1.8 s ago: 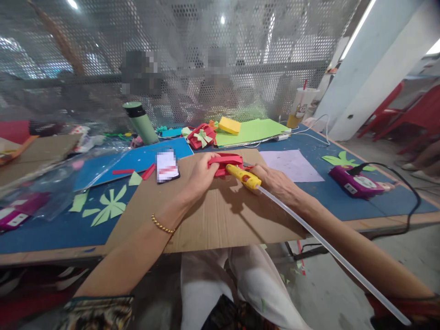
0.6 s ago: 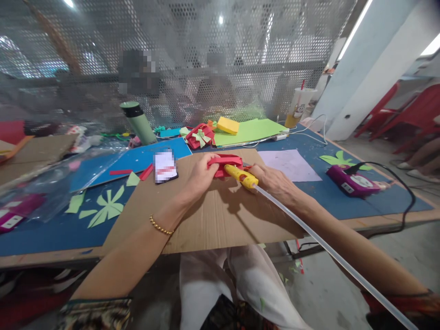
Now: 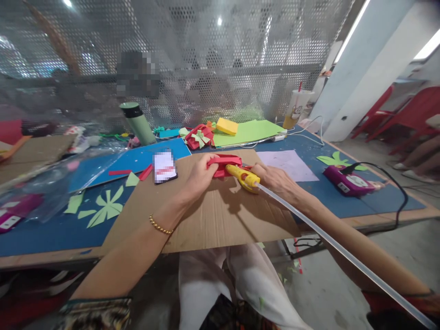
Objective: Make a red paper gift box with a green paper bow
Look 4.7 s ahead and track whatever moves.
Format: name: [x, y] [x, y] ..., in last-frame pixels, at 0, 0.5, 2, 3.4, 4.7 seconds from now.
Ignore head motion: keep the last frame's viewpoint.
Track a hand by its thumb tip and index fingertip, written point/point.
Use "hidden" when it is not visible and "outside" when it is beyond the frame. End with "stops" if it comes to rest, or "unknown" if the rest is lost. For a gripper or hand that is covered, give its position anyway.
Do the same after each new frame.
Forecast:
yellow hot glue gun: [245, 176] [248, 175] [278, 172] [282, 175] [282, 175]
left hand: [216, 164]/[221, 160] [217, 164]/[222, 161] [221, 164]/[219, 158] [217, 168]/[219, 147] [216, 167]/[216, 151]
right hand: [247, 183]/[249, 182] [246, 183]/[249, 181] [288, 179]/[280, 163] [232, 166]/[228, 162] [225, 163]/[227, 156]

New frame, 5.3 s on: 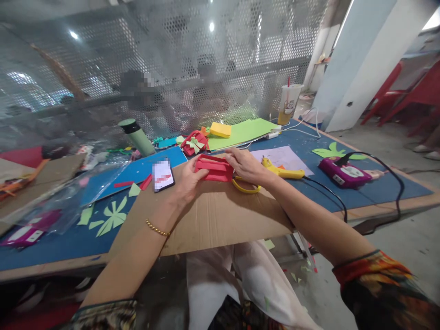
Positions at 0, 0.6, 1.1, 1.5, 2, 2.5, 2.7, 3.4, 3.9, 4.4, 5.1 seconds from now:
red paper box: [214, 169] [213, 175] [215, 180] [216, 182] [216, 183] [216, 183] [216, 183] [216, 183] [216, 183] [213, 183] [196, 173]
light green paper bow cutout: [113, 216] [113, 216] [113, 216] [113, 216] [113, 216] [113, 216] [113, 216] [112, 223] [127, 194] [195, 165] [188, 163]
left hand: [209, 169]/[206, 155] [206, 181]/[206, 161] [208, 184]/[209, 169] [210, 169]/[210, 175] [205, 173]/[208, 180] [116, 217]/[112, 224] [120, 221]/[109, 225] [124, 208]/[117, 210] [128, 171]/[116, 176] [197, 144]/[189, 146] [184, 144]/[177, 146]
right hand: [225, 155]/[221, 156] [224, 158]/[219, 161] [223, 168]/[214, 167] [229, 167]/[222, 164] [240, 156]/[235, 154] [240, 155]/[235, 152] [241, 156]/[236, 151] [242, 156]/[235, 153] [232, 166]/[229, 170] [224, 192]/[215, 165] [202, 165]/[196, 155]

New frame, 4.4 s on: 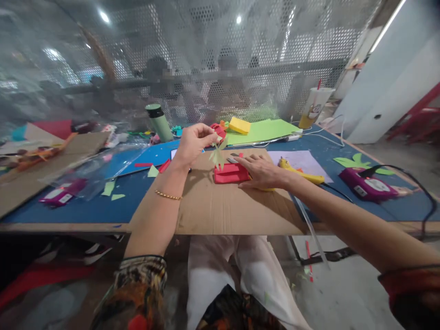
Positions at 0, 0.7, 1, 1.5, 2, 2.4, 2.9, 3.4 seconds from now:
red paper box: [231, 173] [210, 163] stops
light green paper bow cutout: [217, 154] [210, 151] [227, 174] [233, 169] [235, 164] [235, 172] [233, 181] [231, 187]
left hand: [221, 134]/[214, 134] [208, 132]/[203, 132] [233, 155]/[228, 155] [226, 135]/[222, 144] [246, 165]/[236, 165] [238, 174]/[234, 172] [235, 181]/[229, 183] [221, 170]/[217, 174]
right hand: [237, 185]/[231, 158] [220, 155]/[215, 145] [228, 159]/[231, 159] [235, 167]/[239, 165] [238, 160]/[243, 161] [239, 159]/[246, 166] [299, 104]/[306, 114] [308, 184]/[302, 174]

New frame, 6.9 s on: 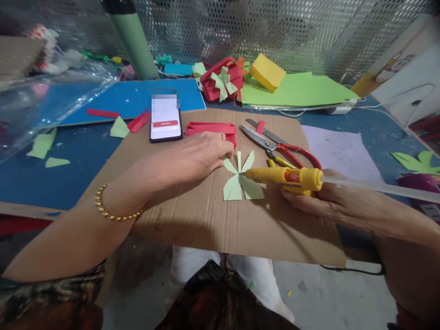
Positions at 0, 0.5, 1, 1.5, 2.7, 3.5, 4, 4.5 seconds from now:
yellow hot glue gun: [289, 178] [289, 178] [289, 177] [292, 177] [290, 180] [290, 181] [290, 182] [303, 175]
left hand: [222, 161]/[223, 168] [225, 155]/[228, 158] [223, 156]/[223, 161] [223, 157]/[221, 161] [226, 162]/[225, 168] [229, 166]/[228, 175] [235, 167]/[229, 175] [235, 167]/[228, 175]
right hand: [281, 193]/[277, 199] [280, 193]/[282, 201] [281, 193]/[289, 202] [285, 191]/[300, 204] [287, 192]/[301, 207] [288, 192]/[297, 204] [286, 194]/[297, 204] [293, 191]/[302, 201]

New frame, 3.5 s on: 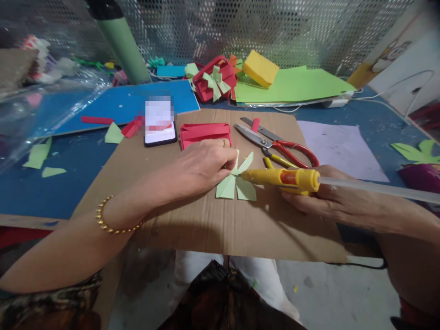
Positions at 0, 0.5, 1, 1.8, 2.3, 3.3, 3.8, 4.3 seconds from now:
yellow hot glue gun: [286, 179] [286, 180] [299, 172] [285, 179] [286, 180] [319, 144] [316, 148] [282, 175]
left hand: [225, 166]/[224, 176] [231, 167]/[225, 176] [230, 168]/[224, 175] [216, 147]/[220, 156] [226, 165]/[227, 164] [233, 147]/[235, 154] [229, 147]/[230, 155] [213, 153]/[229, 162]
right hand: [284, 190]/[295, 202] [283, 192]/[294, 202] [289, 190]/[300, 199] [281, 192]/[298, 202] [282, 195]/[293, 203] [303, 161]/[312, 179] [302, 172]/[312, 182] [282, 190]/[293, 199]

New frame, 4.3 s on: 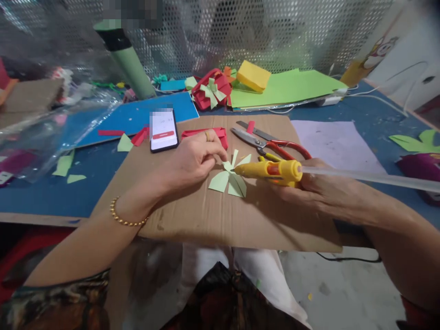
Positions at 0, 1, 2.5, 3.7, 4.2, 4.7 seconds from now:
yellow hot glue gun: [273, 171] [271, 172] [273, 172] [273, 173] [281, 165] [326, 118]
left hand: [210, 155]/[225, 162] [220, 163]/[224, 176] [220, 163]/[223, 176] [220, 162]/[224, 175] [220, 163]/[223, 177] [234, 141]/[241, 147]
right hand: [273, 184]/[285, 192] [271, 186]/[281, 190] [273, 188]/[282, 192] [271, 185]/[283, 189] [276, 183]/[291, 189] [303, 146]/[325, 166]

